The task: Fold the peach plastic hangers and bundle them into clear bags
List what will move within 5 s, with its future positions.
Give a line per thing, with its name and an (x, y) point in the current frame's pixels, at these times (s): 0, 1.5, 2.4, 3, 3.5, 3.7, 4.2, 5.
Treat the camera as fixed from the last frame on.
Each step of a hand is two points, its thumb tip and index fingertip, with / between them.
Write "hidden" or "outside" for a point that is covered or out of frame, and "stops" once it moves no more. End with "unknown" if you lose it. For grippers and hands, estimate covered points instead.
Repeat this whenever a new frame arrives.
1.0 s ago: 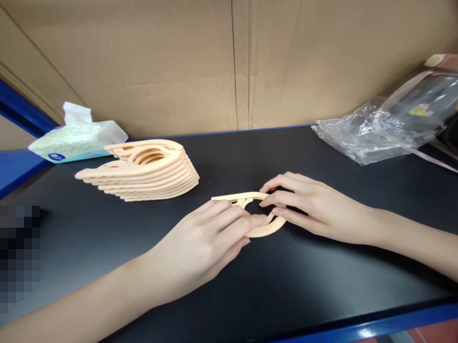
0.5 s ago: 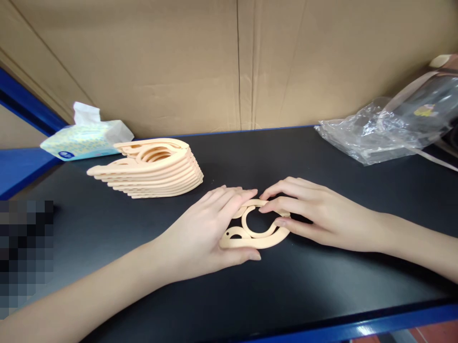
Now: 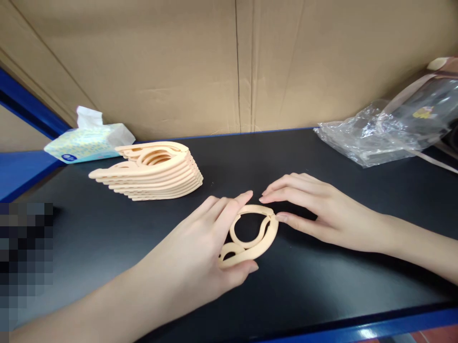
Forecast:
peach folding plastic hanger: (245, 235) (143, 151) (144, 152) (145, 154) (143, 155) stops
left hand: (246, 255)/(258, 197) (141, 161)/(152, 128) (147, 166)/(157, 134) (124, 176)/(134, 131) (124, 177)/(131, 133) (123, 179)/(130, 130) (90, 170)/(99, 103) (248, 223)/(277, 141)
right hand: (277, 216)/(260, 204) (276, 205)/(266, 201) (277, 206)/(268, 201) (277, 208)/(266, 204) (276, 210)/(266, 204) stops

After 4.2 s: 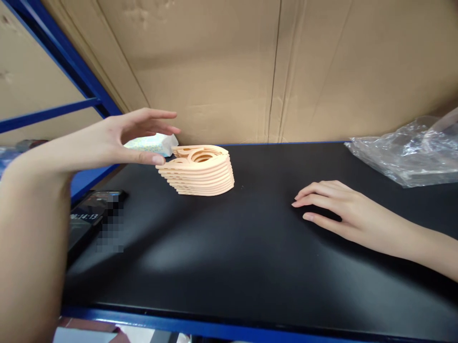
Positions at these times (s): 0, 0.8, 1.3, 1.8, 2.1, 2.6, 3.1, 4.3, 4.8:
clear plastic bag: (401, 153) (401, 153) (401, 153) (401, 153) (404, 148) (427, 138) (342, 188) (341, 200) (351, 213)
left hand: (168, 164)/(173, 117) (296, 212)/(329, 156) (287, 244)/(290, 207) (286, 242)/(291, 209) (285, 241)/(289, 210) (285, 240)/(289, 208) (276, 191)/(279, 174) (268, 192)/(269, 178) (271, 193)/(274, 185)
right hand: (306, 217)/(293, 211) (307, 218)/(294, 212) (308, 217)/(293, 212) (381, 142)/(385, 135) (390, 159)/(401, 152) (429, 127)/(423, 128) (332, 259)/(302, 243) (337, 271)/(304, 253) (331, 299)/(306, 276)

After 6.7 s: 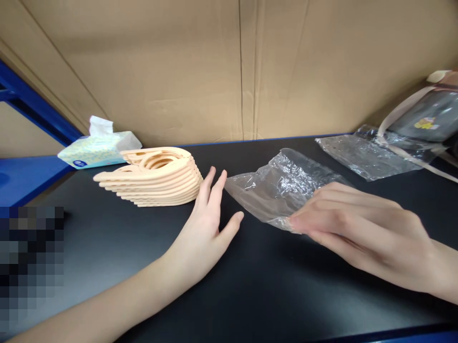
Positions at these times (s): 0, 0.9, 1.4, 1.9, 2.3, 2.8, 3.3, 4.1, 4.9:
clear plastic bag: (286, 191) (291, 192) (270, 193) (277, 207) (287, 236) (280, 224) (278, 219) (284, 220) (281, 235)
left hand: (240, 211)/(228, 174) (263, 238)/(267, 231) (250, 237)/(255, 246) (253, 243)/(261, 228) (264, 289)/(278, 231) (262, 280)/(262, 209) (260, 281)/(258, 207) (257, 281)/(256, 205) (255, 257)/(256, 191)
right hand: (305, 225)/(293, 234) (283, 225)/(297, 237) (286, 217)/(293, 221) (295, 174)/(299, 187) (291, 178)/(301, 190) (296, 182)/(299, 199) (321, 238)/(326, 246) (321, 219)/(305, 229) (285, 256)/(259, 201)

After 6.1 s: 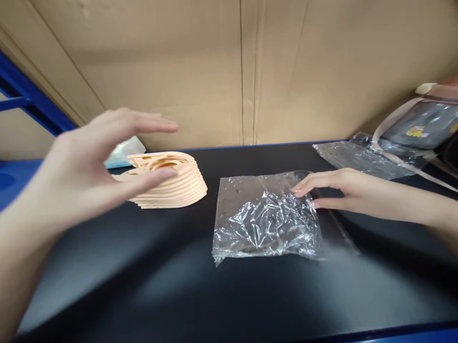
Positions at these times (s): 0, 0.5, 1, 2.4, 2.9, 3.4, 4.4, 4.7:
peach folding plastic hanger: (157, 166) (156, 167) (156, 164) (270, 234) (294, 209) (341, 187) (334, 176) (343, 190)
clear plastic bag: (272, 216) (275, 214) (275, 214) (275, 214) (275, 214) (284, 213) (283, 217) (284, 218)
left hand: (181, 167)/(176, 131) (152, 178)/(150, 149) (155, 173)/(152, 145) (272, 263)/(262, 197) (250, 238)/(251, 183) (251, 254)/(252, 192) (251, 262)/(250, 199) (253, 266)/(252, 200)
right hand: (309, 207)/(292, 198) (310, 181)/(301, 178) (310, 181)/(299, 179) (269, 269)/(259, 202) (296, 232)/(272, 185) (340, 202)/(318, 173) (326, 190)/(325, 172) (340, 202)/(331, 183)

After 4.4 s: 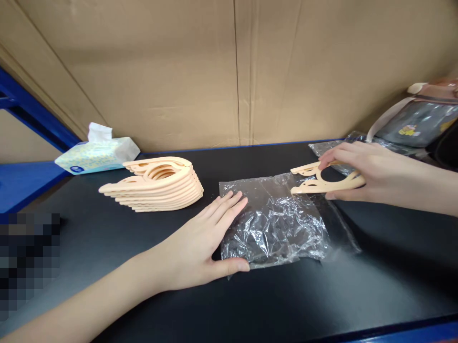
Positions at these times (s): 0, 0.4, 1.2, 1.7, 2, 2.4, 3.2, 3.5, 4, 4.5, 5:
peach folding plastic hanger: (329, 177) (337, 192) (298, 196) (280, 196) (271, 196) (259, 194) (246, 194) stops
peach folding plastic hanger: (153, 174) (153, 174) (153, 174) (153, 174) (153, 174) (153, 174) (153, 174) (153, 174) (153, 174) (199, 194) (258, 221)
clear plastic bag: (279, 219) (280, 220) (280, 223) (279, 224) (278, 224) (277, 221) (275, 221) (274, 224) (273, 224) (273, 224) (283, 235)
right hand: (321, 191)/(320, 172) (335, 203)/(326, 184) (298, 216)/(300, 195) unknown

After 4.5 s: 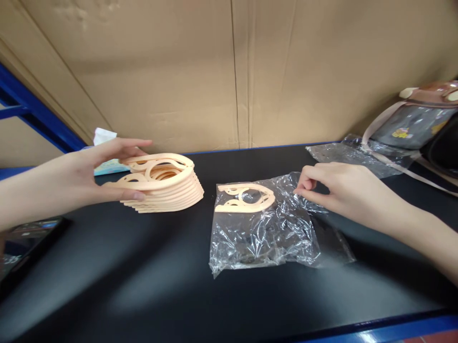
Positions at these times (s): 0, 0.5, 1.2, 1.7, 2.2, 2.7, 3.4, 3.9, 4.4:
peach folding plastic hanger: (199, 195) (255, 219) (265, 227) (261, 223) (283, 199) (337, 196) (325, 215) (313, 210) (319, 214)
clear plastic bag: (270, 224) (277, 231) (277, 231) (277, 231) (277, 231) (273, 224) (272, 224) stops
right hand: (301, 189)/(311, 194) (291, 195)/(282, 192) (279, 218)/(281, 226) (271, 250)/(251, 198) (289, 215)/(270, 171) (332, 206)/(316, 169) (330, 228)/(306, 199) (316, 223)/(300, 203) (320, 231)/(308, 205)

